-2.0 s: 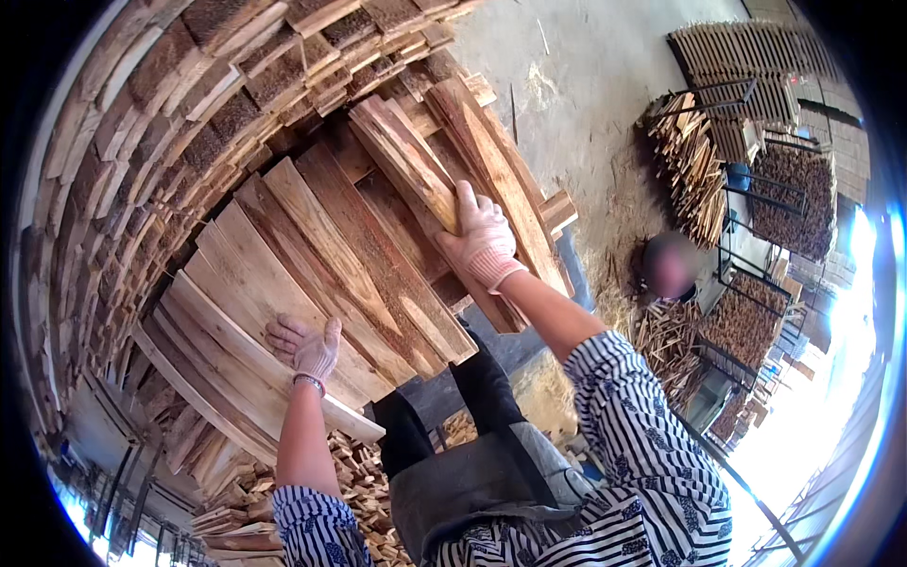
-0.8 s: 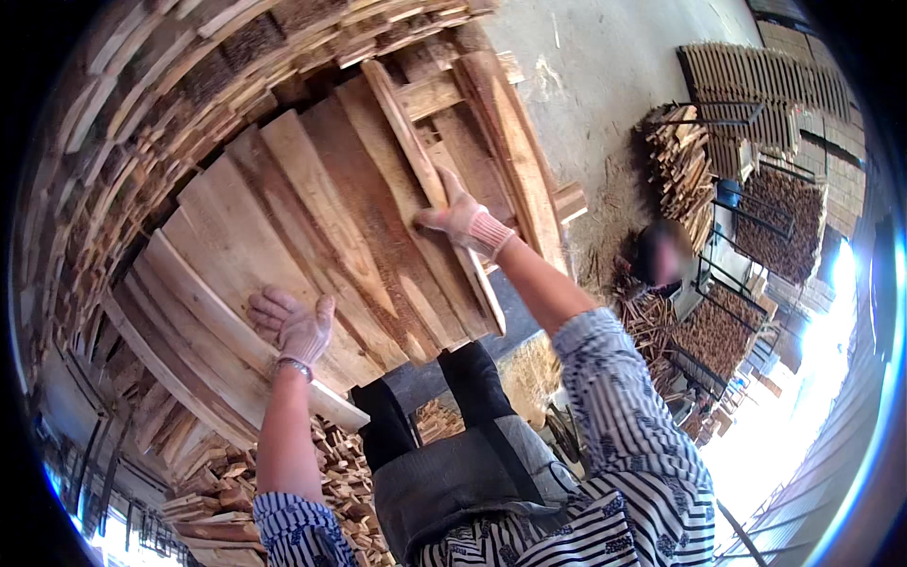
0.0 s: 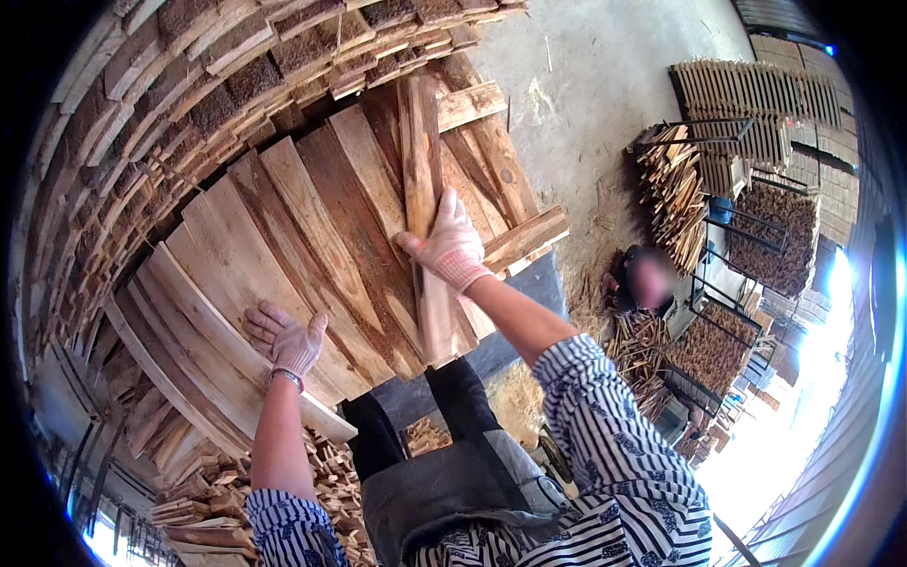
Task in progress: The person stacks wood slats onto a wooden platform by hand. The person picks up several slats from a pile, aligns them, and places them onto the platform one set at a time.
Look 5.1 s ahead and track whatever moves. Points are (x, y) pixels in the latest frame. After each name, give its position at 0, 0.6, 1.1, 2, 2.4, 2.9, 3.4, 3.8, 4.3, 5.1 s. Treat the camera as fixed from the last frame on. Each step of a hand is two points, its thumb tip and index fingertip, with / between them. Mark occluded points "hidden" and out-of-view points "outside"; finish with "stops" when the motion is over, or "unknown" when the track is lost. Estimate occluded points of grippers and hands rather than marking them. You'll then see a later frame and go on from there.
brown streaked wood slats: (428, 220) (439, 211) (421, 195) stops
bundle of wood slats: hidden hidden hidden (221, 551) (218, 551) outside outside outside outside (388, 508)
left hand: (320, 317)/(257, 305) (327, 312)/(261, 303) (319, 440)/(303, 425) outside outside outside/(296, 563) outside/(297, 557) outside/(312, 565) outside/(308, 557) (352, 494)/(373, 449)
right hand: (420, 231)/(465, 182) (435, 197)/(469, 157) (416, 377)/(401, 355) (232, 545)/(210, 517) (238, 537)/(232, 527) (286, 553)/(271, 545) (276, 551)/(287, 538) outside/(284, 549) outside/(288, 542) (366, 435)/(368, 438)

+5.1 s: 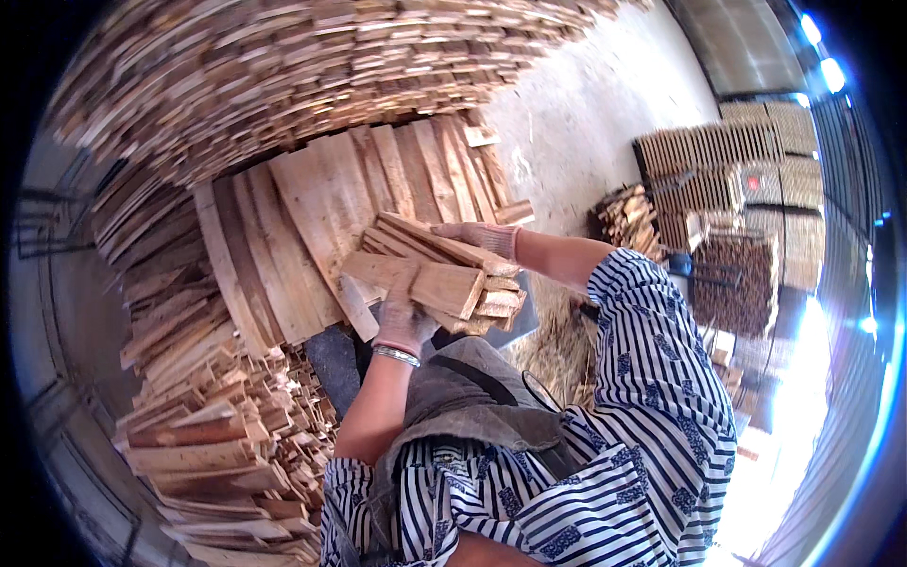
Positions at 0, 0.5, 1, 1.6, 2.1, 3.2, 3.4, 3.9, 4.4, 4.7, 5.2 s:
bundle of wood slats: (439, 269) (463, 258) (444, 191) (452, 190) (452, 190) (452, 190) (452, 190) (452, 190) (443, 187) (436, 194) (434, 218)
small bunch of pale wood slats: (414, 281) (443, 276) (377, 232) (388, 222) (376, 233) (378, 222) (380, 228) (373, 230) (386, 218) (374, 226) (312, 248)
tan wood slat: hidden hidden hidden (421, 209) (421, 209) (426, 189) (445, 183) (505, 161) stops
left hand: (414, 268)/(426, 259) (438, 284)/(433, 279) (386, 252)/(370, 254) (391, 237)/(351, 220) (380, 246)/(344, 222) (389, 239)/(345, 219) (381, 242)/(341, 219) (378, 244)/(339, 224) (396, 236)/(348, 228) (393, 244)/(342, 242) (326, 249)/(278, 254)
right hand: (433, 232)/(421, 259) (470, 242)/(454, 237) (443, 227)/(465, 194) (495, 213)/(504, 187) (470, 200)/(484, 183) (419, 226)/(432, 195) (445, 220)/(454, 190) (497, 178)/(509, 168) (441, 209)/(457, 185) (426, 216)/(448, 188) (424, 232)/(423, 230)

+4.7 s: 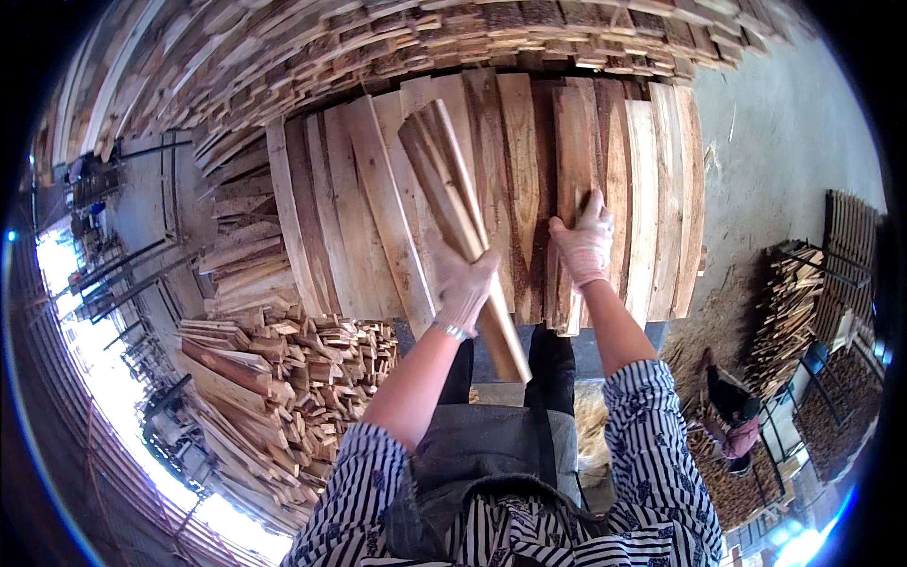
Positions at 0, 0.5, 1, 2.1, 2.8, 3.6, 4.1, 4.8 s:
bundle of wood slats: (572, 206) (544, 261) (592, 334) (680, 387) (725, 269) (498, 191) (428, 164) (536, 185)
small bunch of pale wood slats: (461, 234) (388, 227) (350, 283) (439, 322) (427, 345) (410, 246) (308, 223) (348, 133)
long pale wood slat: (394, 213) (403, 220) (364, 277) (445, 320) (441, 345) hidden hidden hidden
left hand: (490, 256)/(425, 231) (413, 227)/(353, 219) (363, 295)/(355, 280) (412, 323)/(423, 317) (433, 360)/(438, 347) (453, 354)/(432, 265) (359, 277)/(338, 219) (368, 139)/(368, 112)
right hand: (556, 224)/(600, 192) (531, 265)/(538, 252) (610, 323)/(594, 315) (710, 360)/(694, 360) (703, 252)/(721, 238) (468, 316)/(474, 244) (497, 271)/(525, 200) (598, 209)/(592, 169)

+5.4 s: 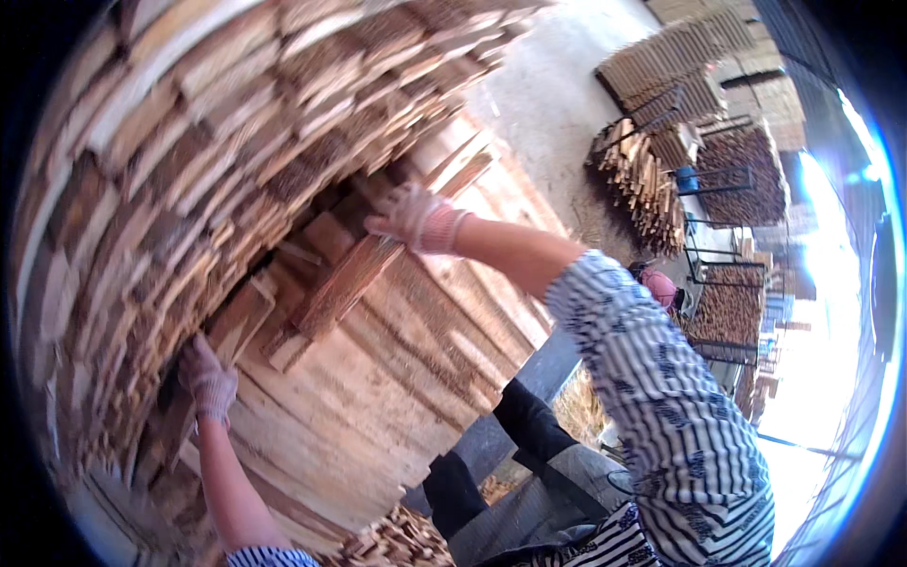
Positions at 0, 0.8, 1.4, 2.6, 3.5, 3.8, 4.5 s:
bundle of wood slats: (376, 255) (377, 232) stops
left hand: (223, 372)/(195, 337) (225, 363)/(195, 325) (443, 513)/(417, 505) outside outside outside outside
right hand: (402, 231)/(373, 223) (416, 203)/(380, 185) (560, 457)/(548, 423) outside outside outside outside

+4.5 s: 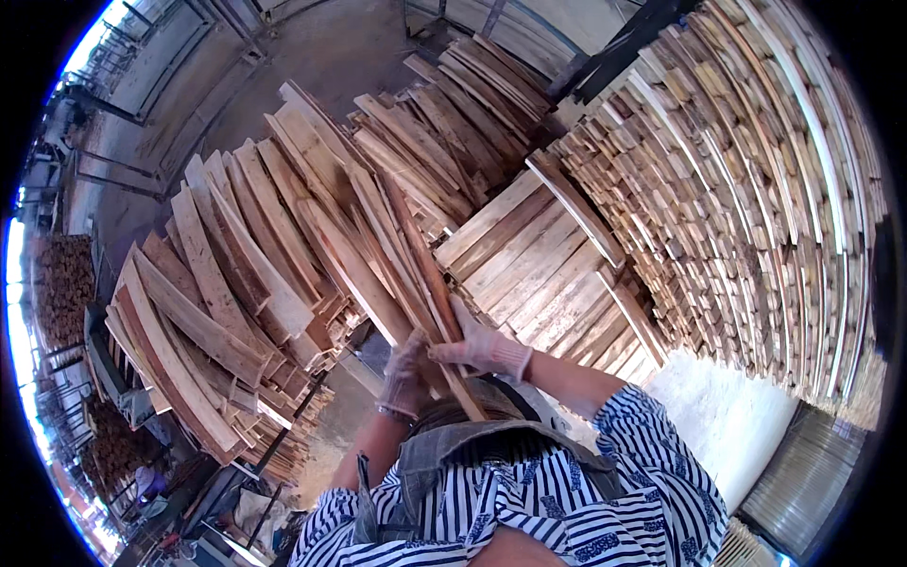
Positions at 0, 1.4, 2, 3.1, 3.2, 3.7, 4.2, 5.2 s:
yellowish wood slat: (361, 283) (552, 304) (502, 313) (466, 306) (469, 303) (477, 298) stops
reddish-brown wood slats: (422, 276) (573, 319) (603, 358) (576, 393) (574, 393) (584, 394) stops
left hand: (418, 328)/(431, 326) (553, 307)/(573, 300) (529, 325)/(536, 312) (503, 310)/(505, 305) (505, 310)/(509, 301) (451, 295)/(423, 276) (340, 211)/(325, 217) (346, 194)/(337, 202)
right hand: (429, 357)/(457, 297) (556, 329)/(565, 305) (594, 388)/(614, 374) (574, 400)/(582, 387) (571, 400)/(582, 387) (544, 390)/(558, 368) (413, 193)/(429, 181) (355, 192)/(375, 193)

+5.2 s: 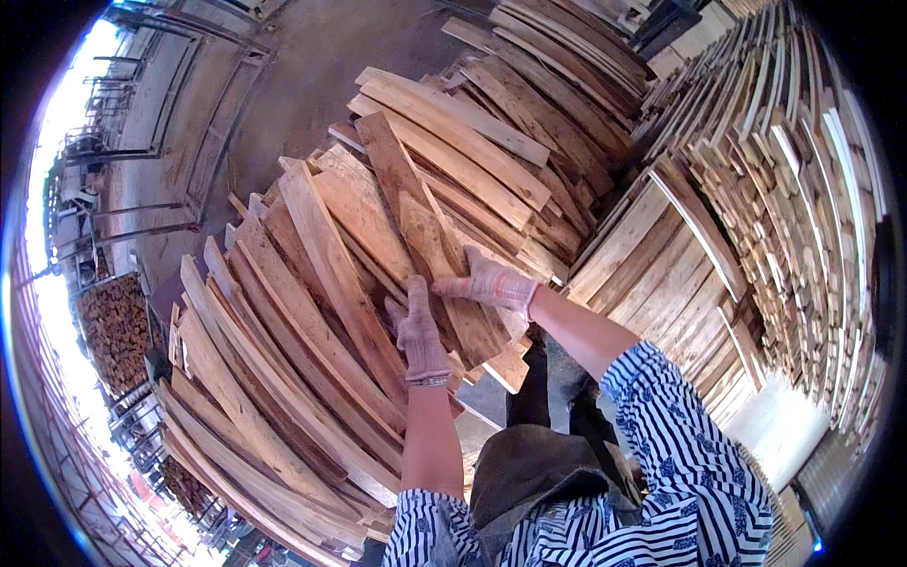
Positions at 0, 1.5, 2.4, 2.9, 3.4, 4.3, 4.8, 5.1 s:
bunch of broad brown slats: (432, 248) (784, 334) (728, 338) (690, 351) (707, 350) (693, 346) (669, 317) (664, 318)
bunch of light narrow slats: (347, 276) (744, 215) (672, 294) (605, 242) (593, 240) (585, 226) (578, 234) (593, 237)
left hand: (420, 274)/(406, 273) (713, 405)/(731, 352) (703, 388)/(689, 351) (644, 281)/(628, 240) (622, 286)/(612, 244) (605, 252)/(601, 222) (603, 253)/(594, 225) (611, 257)/(602, 227)
right hand: (434, 278)/(458, 249) (709, 407)/(751, 368) (705, 404)/(721, 365) (680, 368)/(706, 363) (687, 381)/(722, 372) (674, 366)/(706, 356) (667, 325)/(693, 317) (661, 338)/(670, 330)

